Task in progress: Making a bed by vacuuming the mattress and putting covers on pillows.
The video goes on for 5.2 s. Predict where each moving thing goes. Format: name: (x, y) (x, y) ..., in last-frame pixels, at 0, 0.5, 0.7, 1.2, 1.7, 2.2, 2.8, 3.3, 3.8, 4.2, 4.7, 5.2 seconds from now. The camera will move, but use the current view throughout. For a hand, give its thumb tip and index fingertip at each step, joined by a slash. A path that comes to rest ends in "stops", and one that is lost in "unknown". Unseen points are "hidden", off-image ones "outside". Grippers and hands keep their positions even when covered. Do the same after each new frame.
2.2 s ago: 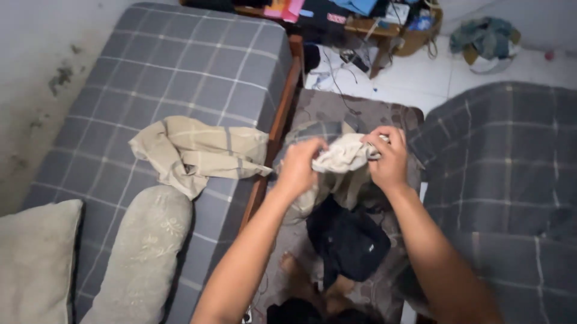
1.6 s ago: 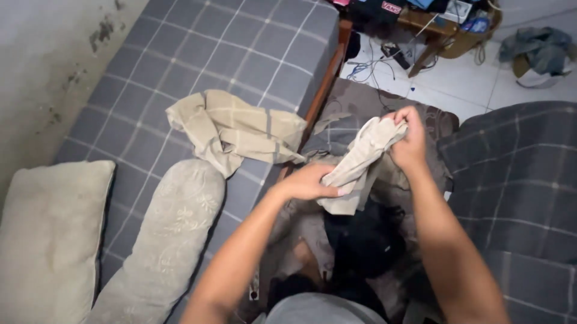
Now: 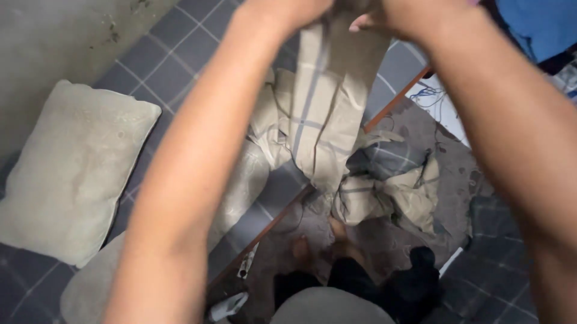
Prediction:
beige plaid bolster cover: (332, 95) (312, 72) (305, 64) (289, 46) (311, 84) (311, 84) (311, 84) (311, 84) (311, 84) (316, 85) stops

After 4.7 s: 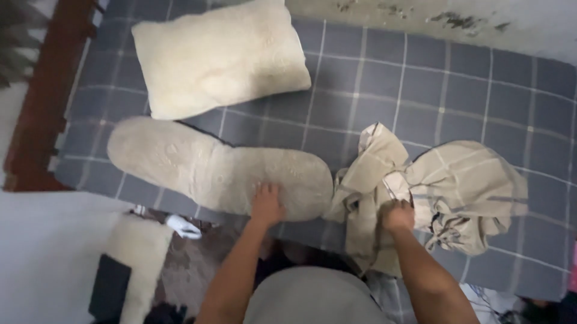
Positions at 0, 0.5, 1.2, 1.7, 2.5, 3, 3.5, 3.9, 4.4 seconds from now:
beige plaid bolster cover: (462, 194) (463, 196) (441, 198) (388, 202) (334, 164) (338, 165) (330, 165) (336, 169) (329, 165)
left hand: (282, 206)/(278, 185) (280, 210)/(278, 188) (289, 196)/(284, 178) (305, 160)/(304, 154) (243, 122)/(242, 122) (240, 124)/(239, 127) (220, 112)/(218, 104) (242, 110)/(247, 105) (243, 98)/(245, 96)
right hand: (384, 212)/(389, 204) (386, 210)/(394, 205) (347, 168)/(353, 161) (305, 177)/(320, 146) (355, 128)/(355, 124) (368, 136)/(364, 127) (364, 145)/(364, 129) (369, 148)/(366, 139) (355, 156)/(357, 140)

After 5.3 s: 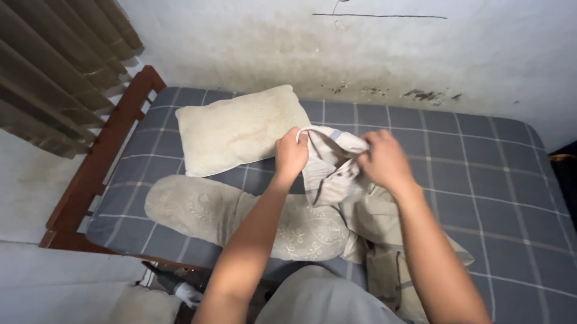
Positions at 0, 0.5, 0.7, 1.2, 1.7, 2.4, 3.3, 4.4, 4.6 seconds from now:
beige plaid bolster cover: (356, 189) (347, 185) (344, 162) (337, 168) (343, 191) (342, 194) (350, 179) (353, 93) (354, 72)
left hand: (304, 134)/(303, 134) (308, 146)/(309, 141) (274, 111)/(276, 106) (254, 119)/(254, 114) (269, 165)/(272, 163) (290, 169)/(281, 165) (295, 145)/(289, 139) unknown
right hand: (361, 155)/(364, 137) (357, 139)/(355, 132) (372, 122)/(367, 112) (386, 132)/(384, 121) (376, 179)/(377, 167) (373, 168)/(366, 166) (385, 134)/(373, 128) unknown

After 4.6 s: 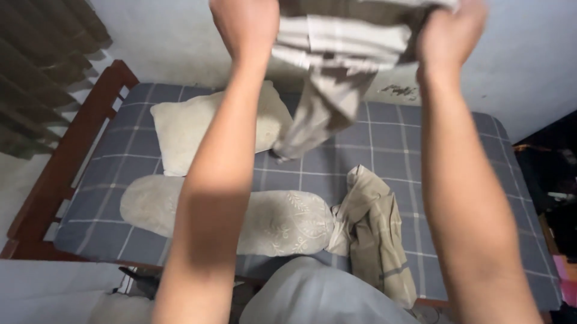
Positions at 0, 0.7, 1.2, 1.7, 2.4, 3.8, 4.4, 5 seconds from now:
beige plaid bolster cover: (335, 67) (305, 193) (339, 67) (321, 188) (366, 89) (339, 164) (340, 152) (335, 170)
left hand: (263, 0)/(257, 1) (276, 194)/(275, 193) (294, 30)/(294, 5) (299, 193)/(297, 193) (340, 44)/(347, 44) (310, 182)/(306, 180) (298, 152)/(295, 147) (296, 185)/(294, 183)
right hand: (426, 21)/(425, 6) (351, 201)/(352, 204) (454, 47)/(464, 25) (350, 224)/(360, 221) (456, 53)/(442, 48) (366, 200)/(368, 203) (382, 172)/(385, 168) (370, 194)/(375, 193)

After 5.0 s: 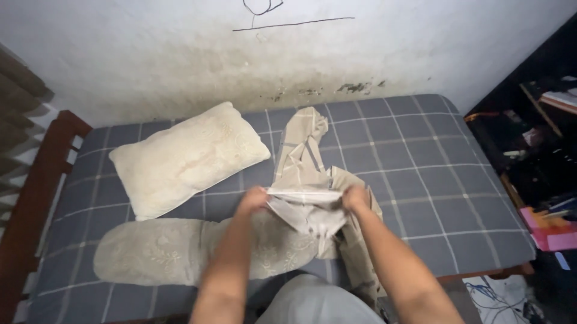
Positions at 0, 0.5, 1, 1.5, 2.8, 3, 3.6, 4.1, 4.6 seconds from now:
beige plaid bolster cover: (303, 176) (307, 146) (302, 171) (306, 178) (310, 171) (312, 174) (318, 164) stops
left hand: (267, 199)/(265, 197) (269, 161)/(266, 157) (263, 199)/(265, 195) (279, 219)/(271, 223) (296, 217)/(296, 214) (291, 207)/(288, 207) (316, 197)/(301, 181) (286, 192)/(285, 187) (292, 196)/(288, 196)
right hand: (341, 193)/(346, 192) (347, 164)/(351, 161) (347, 212)/(349, 207) (349, 224)/(356, 222) (349, 209)/(340, 211) (344, 224)/(348, 222) (356, 179)/(348, 178) (360, 187)/(360, 184) (342, 194)/(342, 191)

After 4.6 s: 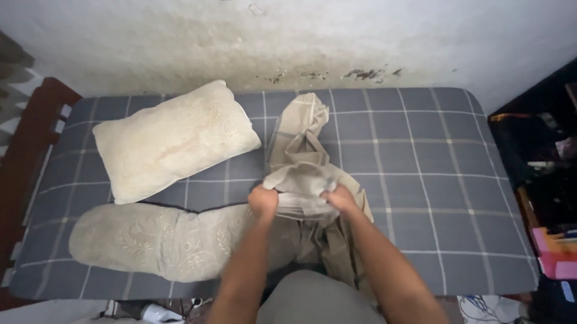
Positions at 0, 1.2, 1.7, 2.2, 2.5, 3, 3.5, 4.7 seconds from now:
beige plaid bolster cover: (302, 162) (302, 154) (312, 153) (309, 151) (317, 144) (310, 161) (352, 48) (324, 138)
left hand: (271, 191)/(268, 190) (266, 180)/(268, 175) (295, 191)/(288, 185) (270, 170)/(267, 169) (281, 153)/(280, 146) (284, 173)/(276, 173) (295, 37)/(289, 25) (279, 167)/(280, 155)
right hand: (325, 193)/(327, 189) (334, 190)/(334, 184) (350, 167)/(350, 164) (349, 169)/(349, 166) (362, 147)/(362, 143) (343, 183)/(350, 183) (398, 40)/(405, 34) (356, 173)/(358, 164)

